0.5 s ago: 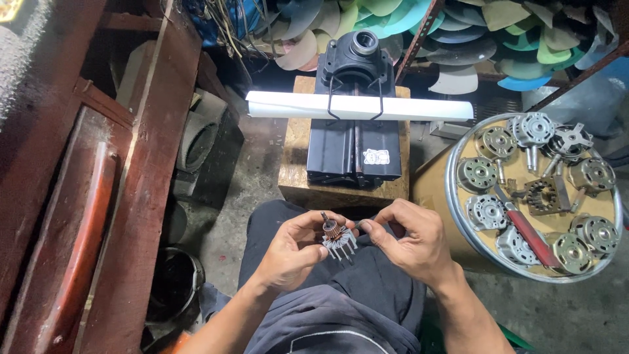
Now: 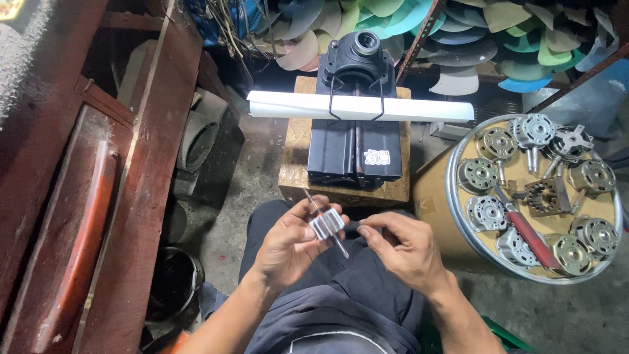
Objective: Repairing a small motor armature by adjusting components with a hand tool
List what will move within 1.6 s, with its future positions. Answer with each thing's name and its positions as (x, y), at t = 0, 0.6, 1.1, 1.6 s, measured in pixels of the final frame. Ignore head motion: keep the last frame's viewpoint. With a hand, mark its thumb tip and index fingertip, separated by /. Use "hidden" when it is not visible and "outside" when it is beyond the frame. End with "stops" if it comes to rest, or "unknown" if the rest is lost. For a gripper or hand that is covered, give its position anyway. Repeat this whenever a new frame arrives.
left hand: (316, 234)/(325, 202) (325, 220)/(323, 205) (334, 225)/(331, 212) (340, 241)/(338, 215)
right hand: (363, 233)/(361, 226) (349, 236)/(345, 230) (346, 220)/(344, 221) (351, 220)/(348, 219)

